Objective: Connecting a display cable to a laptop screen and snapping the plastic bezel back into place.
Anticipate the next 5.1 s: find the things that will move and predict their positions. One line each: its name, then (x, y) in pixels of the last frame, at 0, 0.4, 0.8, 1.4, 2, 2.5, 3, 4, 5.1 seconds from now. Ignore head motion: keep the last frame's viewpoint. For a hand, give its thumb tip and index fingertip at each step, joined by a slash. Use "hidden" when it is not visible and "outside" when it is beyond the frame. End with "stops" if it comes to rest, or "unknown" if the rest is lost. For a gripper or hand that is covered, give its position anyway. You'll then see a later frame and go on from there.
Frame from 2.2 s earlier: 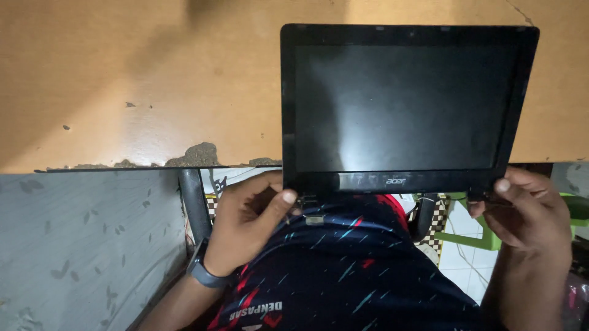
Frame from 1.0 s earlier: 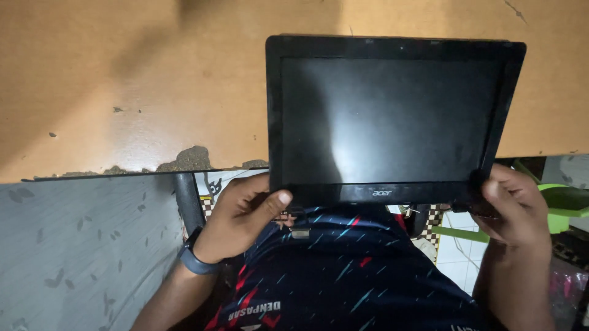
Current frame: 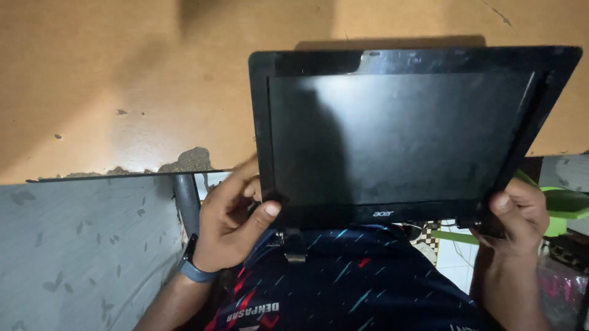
black Acer laptop screen assembly: (392, 141) (384, 148) (384, 145) (388, 155) (371, 169) (380, 174) (378, 175) (368, 189) (378, 199)
left hand: (275, 202)/(272, 155) (266, 188)/(279, 163) (272, 191)/(280, 178) (260, 168)/(255, 188) (251, 163)/(253, 170) (244, 185)/(263, 173) (256, 170)/(262, 169) (246, 165)/(253, 170) (256, 159)/(264, 156)
right hand: (497, 199)/(475, 202) (491, 198)/(475, 209) (505, 158)/(506, 192) (513, 178)/(513, 204) (491, 175)/(476, 181) (511, 163)/(498, 192) (511, 156)/(507, 192) (505, 182)/(488, 201) (535, 172)/(501, 149)

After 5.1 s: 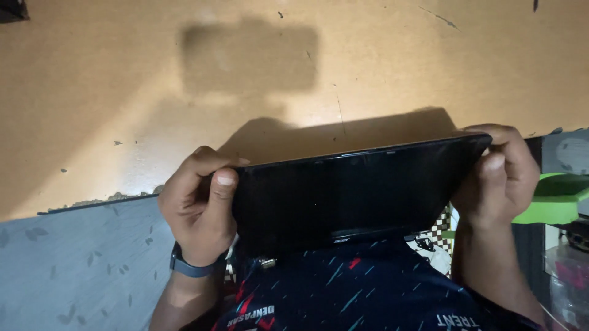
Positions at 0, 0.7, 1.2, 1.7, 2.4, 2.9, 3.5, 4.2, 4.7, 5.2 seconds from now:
black Acer laptop screen assembly: (351, 198) (349, 194) (351, 196) (352, 204) (347, 207) (344, 203) (356, 190) (386, 149) (383, 161) (392, 151)
left hand: (227, 171)/(240, 169) (273, 152)/(270, 153) (271, 147)/(267, 153) (330, 153)/(311, 165) (332, 162)/(324, 168) (308, 156)/(291, 167) (246, 165)/(250, 157) (256, 160)/(253, 183) (242, 99)/(234, 140) (259, 157)/(254, 181)
right hand: (494, 156)/(467, 140) (483, 142)/(466, 144) (438, 136)/(441, 141) (400, 153)/(406, 151) (360, 149)/(358, 149) (406, 141)/(415, 156) (471, 168)/(471, 143) (510, 131)/(513, 149) (503, 129)/(501, 148) (514, 122)/(510, 141)

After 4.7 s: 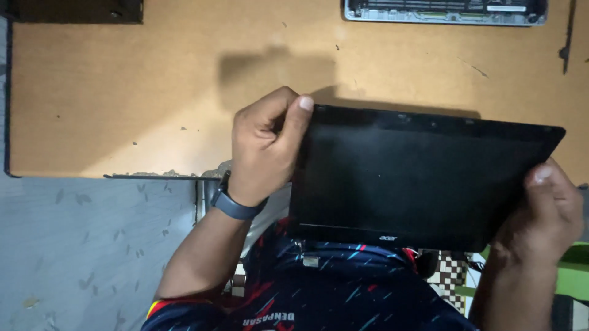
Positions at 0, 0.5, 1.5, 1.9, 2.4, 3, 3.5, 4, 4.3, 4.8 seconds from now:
black Acer laptop screen assembly: (411, 179) (421, 172) (444, 112) (470, 93) (434, 118) (412, 115) (379, 122) (371, 110) (370, 112) (366, 102)
left hand: (306, 98)/(289, 133) (306, 152)/(295, 174) (313, 169)/(319, 169) (291, 185)/(306, 199) (346, 195)/(350, 214) (356, 192)/(359, 223) (376, 205)/(378, 224) (384, 199)/(386, 194) (390, 206)/(387, 174) (382, 197)/(378, 190)
right hand: (530, 173)/(526, 191) (541, 168)/(536, 186) (557, 166)/(559, 125) (570, 171)/(569, 144) (545, 173)/(532, 150) (538, 175)/(519, 167) (552, 185)/(511, 141) (399, 192)/(416, 173) (409, 189)/(431, 154) (423, 194)/(428, 165)

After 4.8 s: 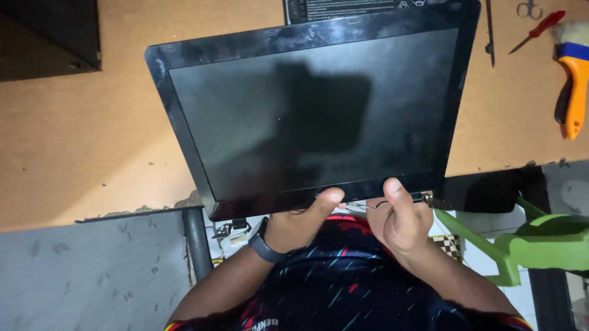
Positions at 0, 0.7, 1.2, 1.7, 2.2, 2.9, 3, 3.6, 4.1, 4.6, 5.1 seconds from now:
black Acer laptop screen assembly: (319, 114) (292, 109) (283, 134) (298, 136) (332, 136) (345, 139) (347, 146) (360, 148) (345, 147) (355, 154) (360, 148)
left hand: (344, 202)/(340, 196) (310, 182)/(307, 174) (342, 200)/(342, 177) (341, 207)/(338, 190) (326, 213)/(341, 222) (317, 216)/(322, 236) (317, 236)/(297, 240) (254, 177)/(258, 143) (233, 131)/(247, 141) (239, 137)/(253, 150) (245, 137)/(259, 132)
right hand: (390, 191)/(390, 163) (448, 222)/(389, 173) (408, 180)/(388, 166) (420, 152)/(403, 150) (442, 135)/(422, 136) (453, 131)/(437, 134) (455, 133)/(442, 139) (468, 131)/(449, 131) (447, 134)/(427, 124) (457, 139)/(440, 134) (465, 133)/(447, 129)

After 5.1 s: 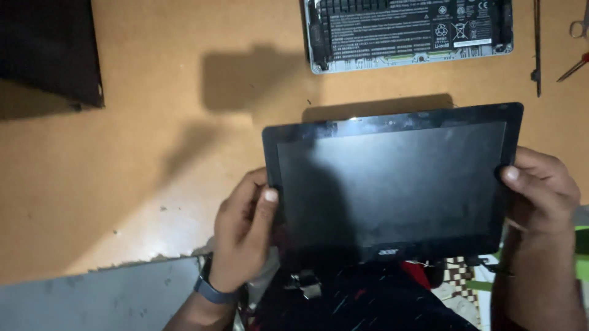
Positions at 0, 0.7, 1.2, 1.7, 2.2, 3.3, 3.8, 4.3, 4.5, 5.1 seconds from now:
black Acer laptop screen assembly: (390, 189) (388, 191) (390, 156) (368, 162) (366, 162) (361, 166) stops
left hand: (270, 191)/(283, 179) (270, 192)/(281, 175) (280, 195)/(273, 142) (270, 199)/(266, 152) (272, 201)/(263, 160) (292, 255)/(292, 238) (292, 257)/(292, 242) (298, 251)/(308, 235) (301, 254)/(308, 234) (299, 262)/(296, 245)
right hand: (507, 173)/(484, 164) (505, 178)/(484, 165) (497, 145)/(494, 123) (470, 146)/(477, 109) (463, 148)/(466, 114) (372, 242)/(373, 230) (380, 241)/(383, 229) (338, 249)/(337, 231) (342, 244)/(331, 230) (353, 260)/(351, 248)

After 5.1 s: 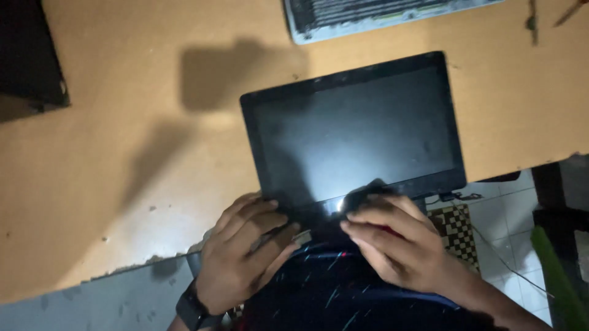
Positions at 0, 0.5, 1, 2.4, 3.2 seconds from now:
left hand: (302, 244)/(296, 226) (301, 237)/(310, 217) (313, 236)/(317, 216) (286, 249)/(279, 222) (230, 224)/(229, 196)
right hand: (357, 235)/(353, 223) (435, 203)/(444, 183) (418, 204)/(431, 191) (466, 194)/(462, 168) (477, 190)/(453, 191)

